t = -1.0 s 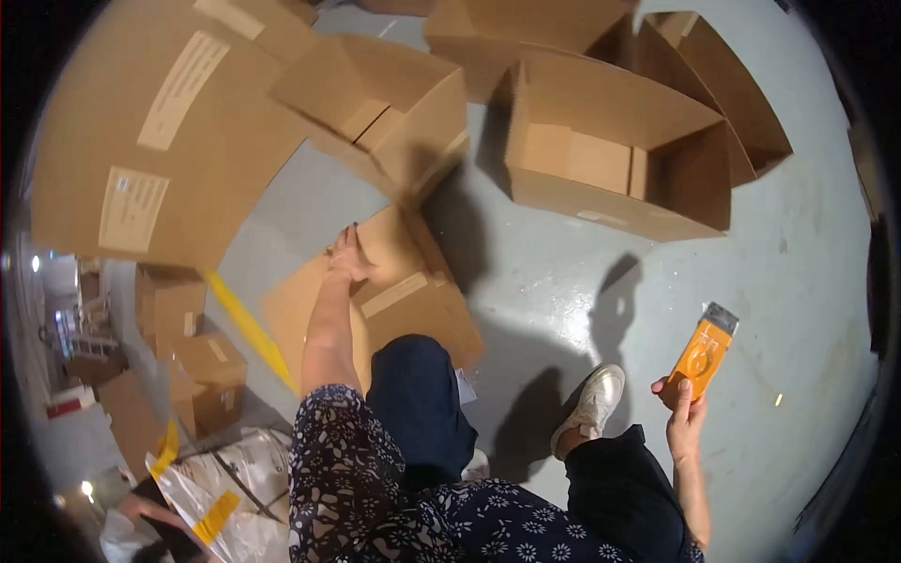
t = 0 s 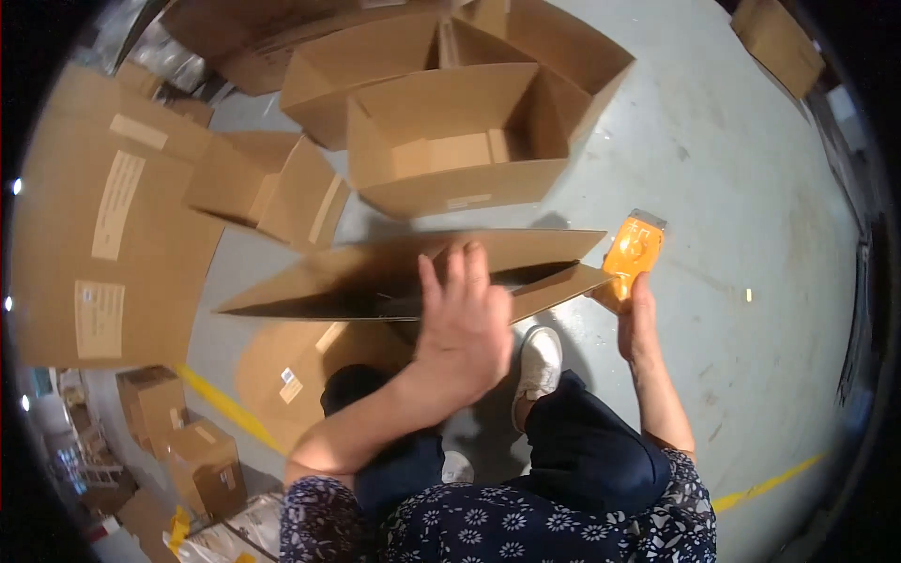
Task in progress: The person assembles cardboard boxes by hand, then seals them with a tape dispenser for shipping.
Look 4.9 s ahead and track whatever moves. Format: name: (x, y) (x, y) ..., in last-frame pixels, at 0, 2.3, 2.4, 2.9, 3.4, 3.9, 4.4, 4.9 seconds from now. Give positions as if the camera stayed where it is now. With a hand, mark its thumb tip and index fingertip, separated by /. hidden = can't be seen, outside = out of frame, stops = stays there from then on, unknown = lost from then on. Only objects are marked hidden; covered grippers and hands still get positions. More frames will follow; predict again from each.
orange tape dispenser: (632, 255) (638, 200) (633, 207) (683, 242) (649, 268) (659, 94) (594, 255) (557, 267)
brown cardboard box: (415, 279) (504, 246) (501, 244) (503, 228) (501, 232) (495, 243) (497, 252) (491, 248)
left hand: (497, 326)/(493, 306) (440, 212)/(392, 180) (483, 255)/(427, 206) (451, 301)/(432, 268) (444, 265)/(369, 231) (450, 268)/(372, 234) (457, 275)/(418, 221) (464, 276)/(437, 233)
right hand: (646, 272)/(609, 264) (609, 239)/(627, 231) (610, 247)/(619, 237) (666, 248)/(649, 251) (602, 292)/(627, 274) (614, 169)/(635, 125) (582, 280)/(577, 255) (580, 263)/(585, 282)

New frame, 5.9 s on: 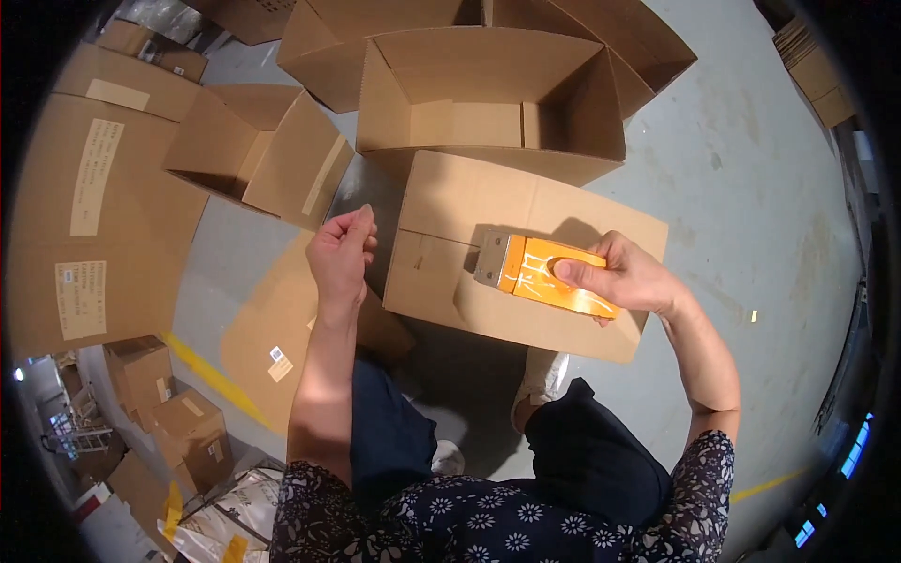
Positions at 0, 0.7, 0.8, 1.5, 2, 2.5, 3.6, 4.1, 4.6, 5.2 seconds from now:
orange tape dispenser: (546, 274) (543, 276) (540, 278) (676, 317) (658, 314) (649, 292) (672, 326) (717, 330) (669, 314) (556, 267)
brown cardboard box: (518, 253) (539, 263) (532, 263) (539, 265) (528, 260) (520, 255) (661, 209) (674, 211) stops
brown cardboard box: (275, 338) (275, 338) (275, 338) (275, 338) (275, 338) (275, 338) (275, 338) (300, 338) (245, 375) (432, 343)
left hand: (365, 208)/(367, 215) (455, 244)/(426, 180) (458, 250)/(430, 186) (470, 247)/(430, 182) (635, 287)/(635, 226) (537, 212)/(483, 157) (400, 302)/(359, 296) (396, 303)/(362, 301) (276, 356)/(271, 352) (521, 400)/(506, 353)
right hand: (558, 270)/(567, 292) (549, 262)/(566, 297) (543, 277)/(558, 304) (680, 314)/(686, 334) (651, 336)/(667, 341) (651, 282)/(635, 302) (678, 319)/(665, 315) (713, 333)/(697, 317) (676, 327)/(650, 327) (515, 317)/(510, 292)

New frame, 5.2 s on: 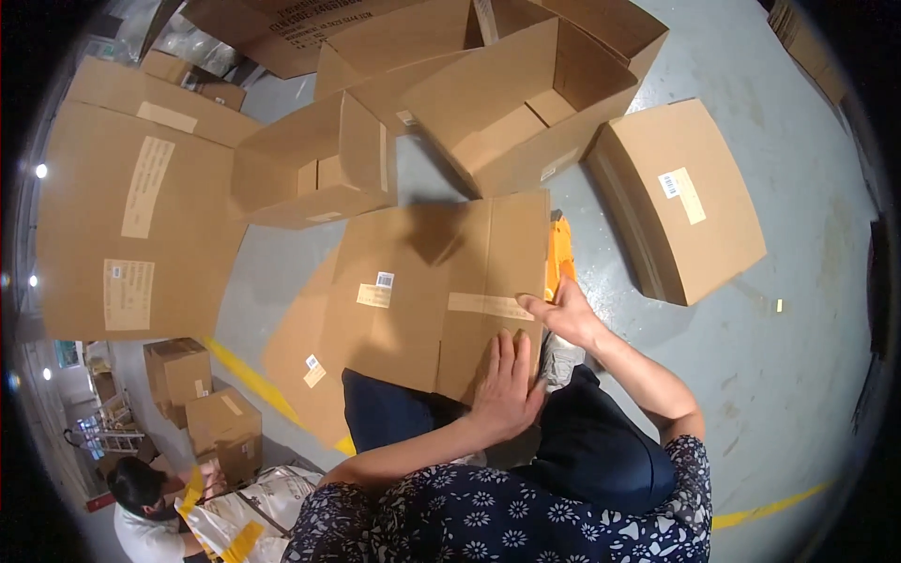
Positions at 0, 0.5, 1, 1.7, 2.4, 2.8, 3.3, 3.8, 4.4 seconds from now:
orange tape dispenser: (560, 256) (605, 334) (709, 230) (753, 273) (706, 288) (727, 288) (746, 220) (657, 203) (709, 229)
brown cardboard box: (429, 298) (476, 311) (500, 219) (493, 238) (511, 277) (477, 300) (517, 275) (511, 237) (531, 249)
left hand: (533, 386)/(517, 338) (414, 183)/(415, 181) (433, 210)/(427, 202) (476, 221)/(468, 232) (492, 270)/(475, 244) (403, 315)/(423, 269) (410, 250)/(403, 243) (514, 271)/(451, 205) (503, 290)/(482, 265)
right hand: (524, 304)/(520, 283) (568, 360)/(567, 323) (656, 239)/(679, 226) (721, 251)/(719, 247) (669, 266)/(679, 258) (682, 293)/(698, 278) (683, 254)/(719, 227) (618, 260)/(644, 225) (682, 256)/(687, 237)

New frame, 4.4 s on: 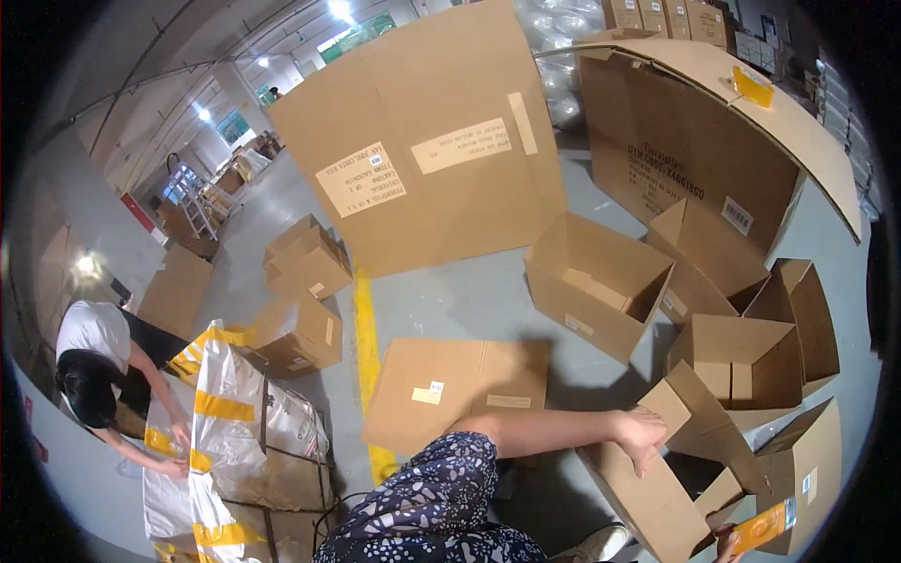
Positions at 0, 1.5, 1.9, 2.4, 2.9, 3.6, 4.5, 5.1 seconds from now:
orange tape dispenser: (760, 528) (700, 513) (692, 507) (674, 517) (666, 521) (661, 523) (666, 497) (667, 478)
brown cardboard box: (676, 464) (647, 458) (654, 461) (660, 454) stops
left hand: (632, 475)/(635, 450) (630, 440)/(654, 416) (628, 434)/(654, 418) (675, 464)/(675, 481) (671, 478)/(667, 497) (643, 503)/(658, 502) (642, 380)/(637, 390) (636, 369)/(630, 374)
right hand: (734, 534)/(744, 527) (670, 527)/(692, 506) (711, 517)/(682, 529) (684, 529)/(671, 539) (677, 535)/(667, 539) (674, 537)/(667, 544) (673, 506)/(660, 521) (679, 483)/(661, 505)

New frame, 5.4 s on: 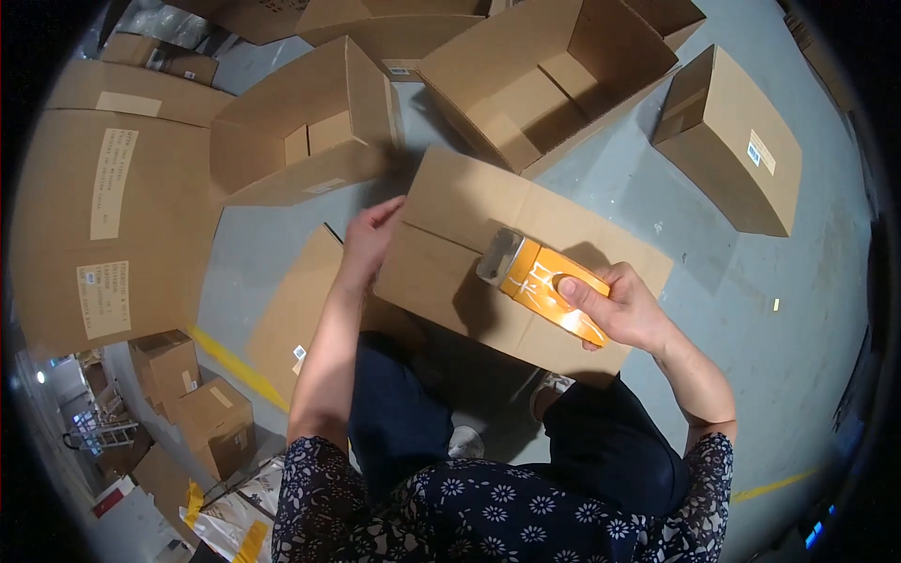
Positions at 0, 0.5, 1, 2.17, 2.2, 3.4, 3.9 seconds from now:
orange tape dispenser: (546, 284) (542, 295) (601, 313) (653, 348) (648, 340) (799, 404) (537, 143)
brown cardboard box: (518, 265) (532, 266) (539, 265) (533, 254) (530, 253) (685, 311) (285, 275)
left hand: (407, 207)/(406, 198) (449, 331)/(484, 197) (438, 314)/(464, 177) (614, 358)/(627, 327) (615, 360)/(630, 325) (611, 407)/(569, 332) (252, 442)/(212, 427)
right hand: (562, 285)/(568, 313) (557, 296)/(566, 319) (620, 311)/(620, 320) (635, 346)/(654, 353) (635, 347)/(652, 357) (795, 402)/(791, 387) (524, 277)/(507, 234)

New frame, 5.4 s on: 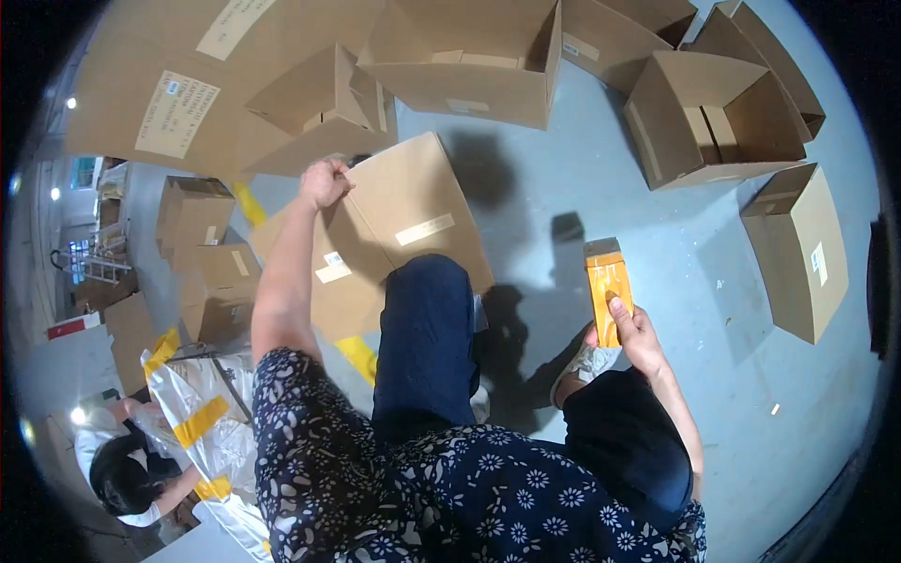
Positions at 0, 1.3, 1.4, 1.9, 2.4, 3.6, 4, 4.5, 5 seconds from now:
orange tape dispenser: (608, 291) (790, 321) (800, 314) (771, 286) (830, 326) (763, 327) (748, 327) (715, 284) (706, 296)
brown cardboard box: (377, 232) (620, 273) (641, 269) (651, 245) (652, 233) (662, 239) (647, 243) (648, 233) (663, 222)
left hand: (349, 187)/(344, 177) (478, 229)/(463, 219) (519, 198)/(506, 189) (573, 330)/(615, 260) (594, 241)/(626, 204) (605, 186)/(582, 141) (597, 164)/(564, 136) (599, 163)/(579, 126) (688, 239)/(696, 256)
right hand: (617, 299)/(597, 313) (741, 334)/(764, 321) (753, 336)/(775, 329) (733, 298)/(739, 282) (798, 307)/(800, 294) (731, 305)/(741, 309) (713, 314)/(733, 314) (743, 302)/(719, 317) (730, 312)/(713, 324)

